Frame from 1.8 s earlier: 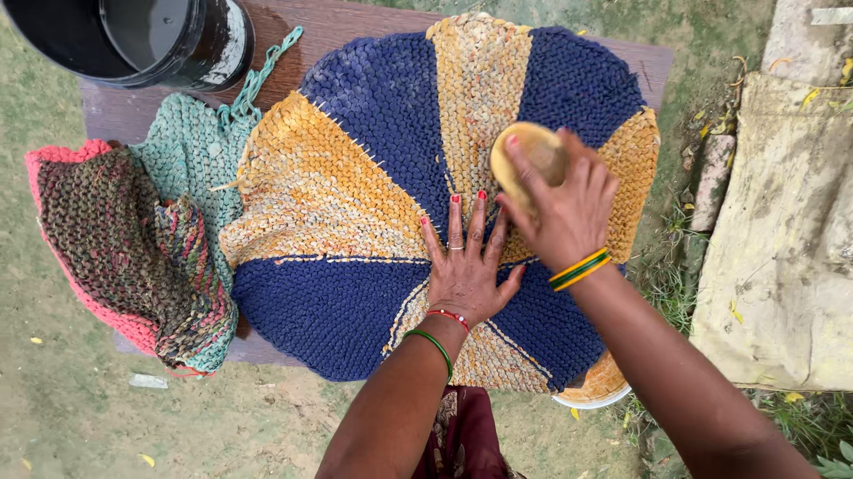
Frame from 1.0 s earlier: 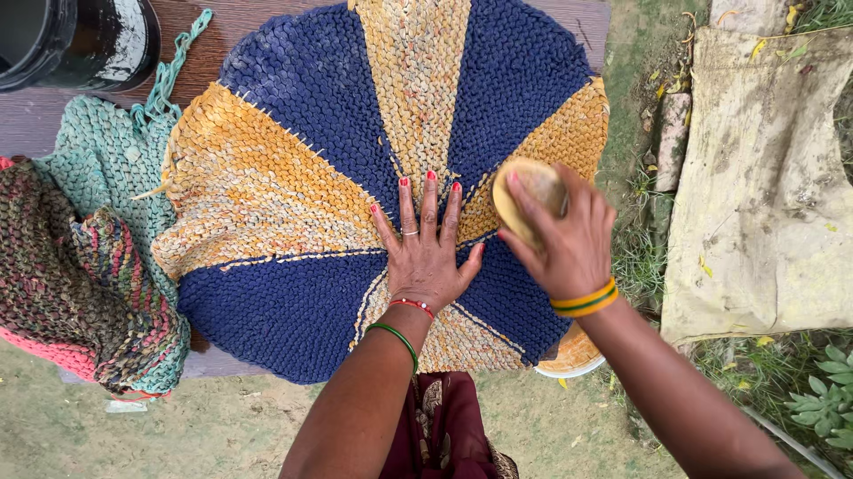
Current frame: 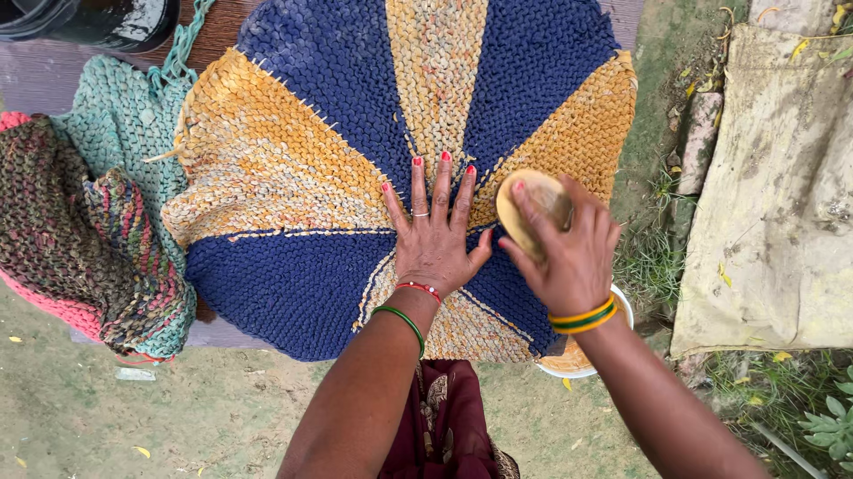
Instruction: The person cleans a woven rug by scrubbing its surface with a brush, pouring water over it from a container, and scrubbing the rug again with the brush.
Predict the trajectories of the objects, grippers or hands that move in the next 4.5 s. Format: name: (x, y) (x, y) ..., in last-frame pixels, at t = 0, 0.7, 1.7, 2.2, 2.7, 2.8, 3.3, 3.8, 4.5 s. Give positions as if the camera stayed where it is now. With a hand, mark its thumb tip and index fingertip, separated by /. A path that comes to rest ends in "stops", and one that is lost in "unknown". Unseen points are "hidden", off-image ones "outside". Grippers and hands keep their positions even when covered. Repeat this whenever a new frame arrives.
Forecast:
round blue and yellow woven rug: (411, 176) (411, 176) (411, 176) (411, 176) (411, 176) (411, 176) (397, 178) (394, 185) (386, 173)
oval wooden scrub brush: (536, 213) hidden (552, 55) (564, 28) (565, 43) (569, 53) (613, 105) (607, 145) (530, 215)
left hand: (489, 233)/(469, 167) (490, 233)/(469, 170) (486, 237)/(457, 175) (485, 236)/(454, 173) (486, 237)/(460, 180) (452, 261)/(419, 211) (388, 251)/(391, 191) (502, 278)/(511, 222) (500, 267)/(476, 182)

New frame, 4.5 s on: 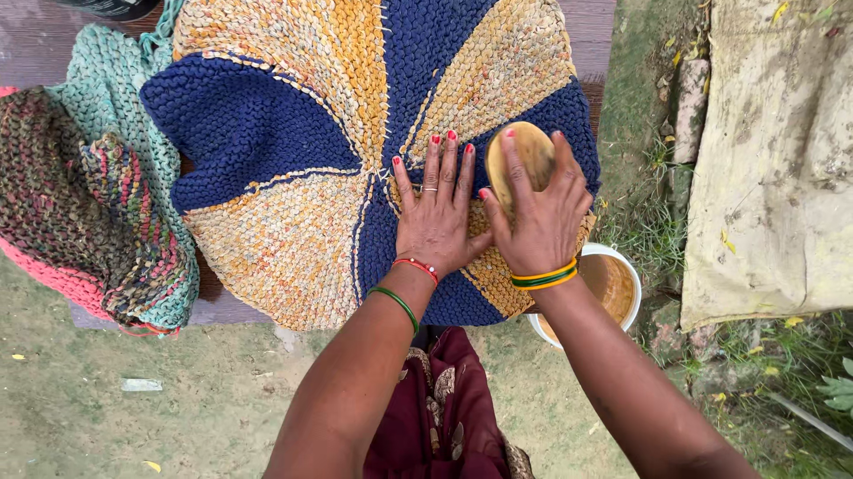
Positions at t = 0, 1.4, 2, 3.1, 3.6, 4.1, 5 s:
round blue and yellow woven rug: (380, 153) (380, 153) (380, 153) (380, 153) (364, 161) (368, 163) (382, 155)
oval wooden scrub brush: (521, 166) (570, 4) (542, 93) hidden (534, 42) (565, 156) outside
left hand: (498, 229)/(466, 146) (495, 223)/(478, 156) (499, 225)/(482, 158) (491, 222)/(473, 158) (402, 237)/(373, 187) (472, 241)/(433, 167) (536, 228)/(500, 157)
right hand: (484, 193)/(508, 135) (548, 10)/outside (512, 131)/(516, 75) unknown

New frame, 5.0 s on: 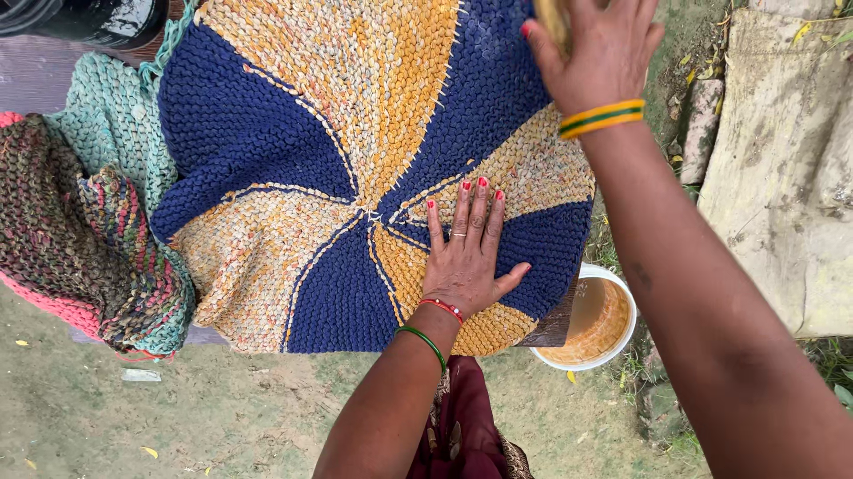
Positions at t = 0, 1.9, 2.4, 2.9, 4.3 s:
oval wooden scrub brush: (557, 20) (520, 8) (481, 31) (442, 54) (580, 6)
left hand: (528, 265)/(497, 193) (525, 255)/(499, 186) (523, 253)/(497, 185) (412, 224)/(340, 168) unknown
right hand: (529, 48)/outside (504, 27)/outside unknown

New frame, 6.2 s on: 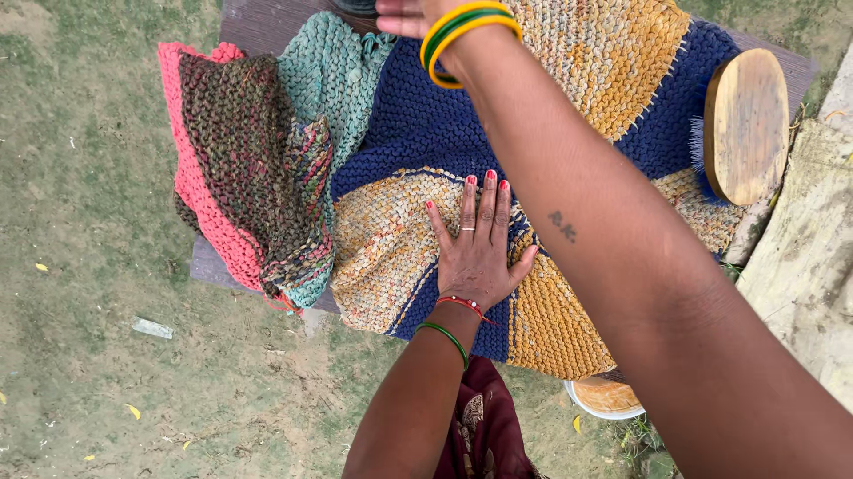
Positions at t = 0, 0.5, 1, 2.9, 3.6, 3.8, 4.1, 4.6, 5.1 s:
oval wooden scrub brush: (744, 126) (744, 126) (744, 126) (744, 126) (718, 144) (595, 202) (686, 146) (627, 194) (770, 127)
black plastic bucket: (357, 9) (469, 51) (666, 116) hidden hidden hidden hidden hidden hidden
left hand: (534, 247)/(502, 182) (535, 257)/(505, 192) (534, 260)/(503, 194) (533, 251)/(505, 187) (540, 259)/(513, 194) stops
right hand: outside (529, 59)/(531, 24) (685, 133)/(687, 98) outside (682, 171)/(750, 123) (567, 228)/(604, 173) (658, 177)/(692, 127) (595, 228)/(627, 178) (729, 152)/(779, 98)

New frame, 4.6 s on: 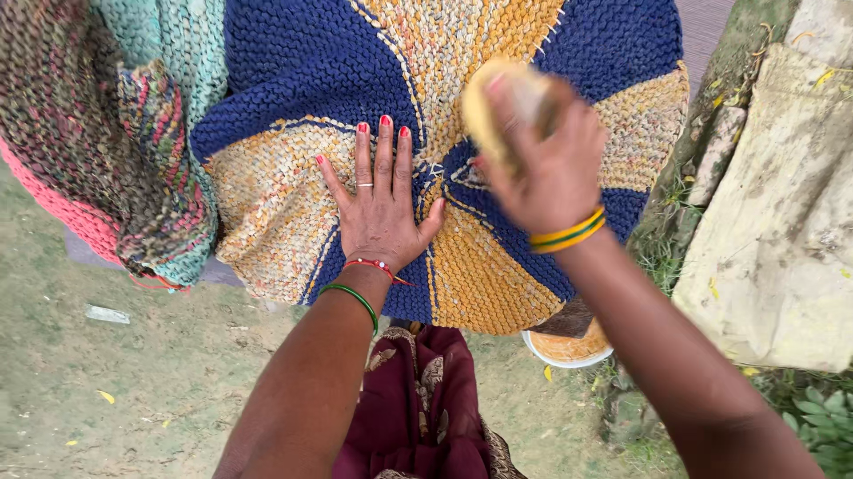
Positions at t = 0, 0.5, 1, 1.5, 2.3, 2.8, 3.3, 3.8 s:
oval wooden scrub brush: (509, 117) (677, 21) (470, 71) (613, 0) (660, 43) (635, 36) (670, 3) (668, 12)
left hand: (440, 202)/(402, 128) (442, 201)/(403, 129) (444, 202)/(403, 129) (442, 201)/(402, 129) (442, 201)/(402, 128) (440, 200)/(399, 128) (417, 147)/(395, 112) outside
right hand: (485, 162)/(499, 96) (637, 58)/outside (449, 124)/(448, 51) (584, 8)/outside (605, 72)/(667, 3) (590, 79)/(625, 2) (628, 58)/outside (627, 58)/outside

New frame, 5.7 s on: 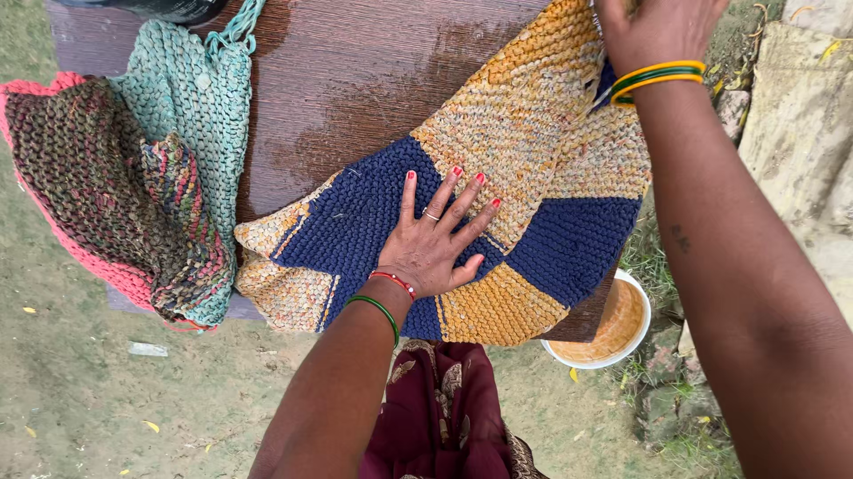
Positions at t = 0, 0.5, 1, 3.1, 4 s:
oval wooden scrub brush: hidden (520, 121) (591, 18) (513, 41) (621, 9)
left hand: (482, 260)/(496, 204) (480, 264)/(492, 210) (480, 263)/(494, 207) (464, 285)/(395, 184) (463, 283)/(395, 181)

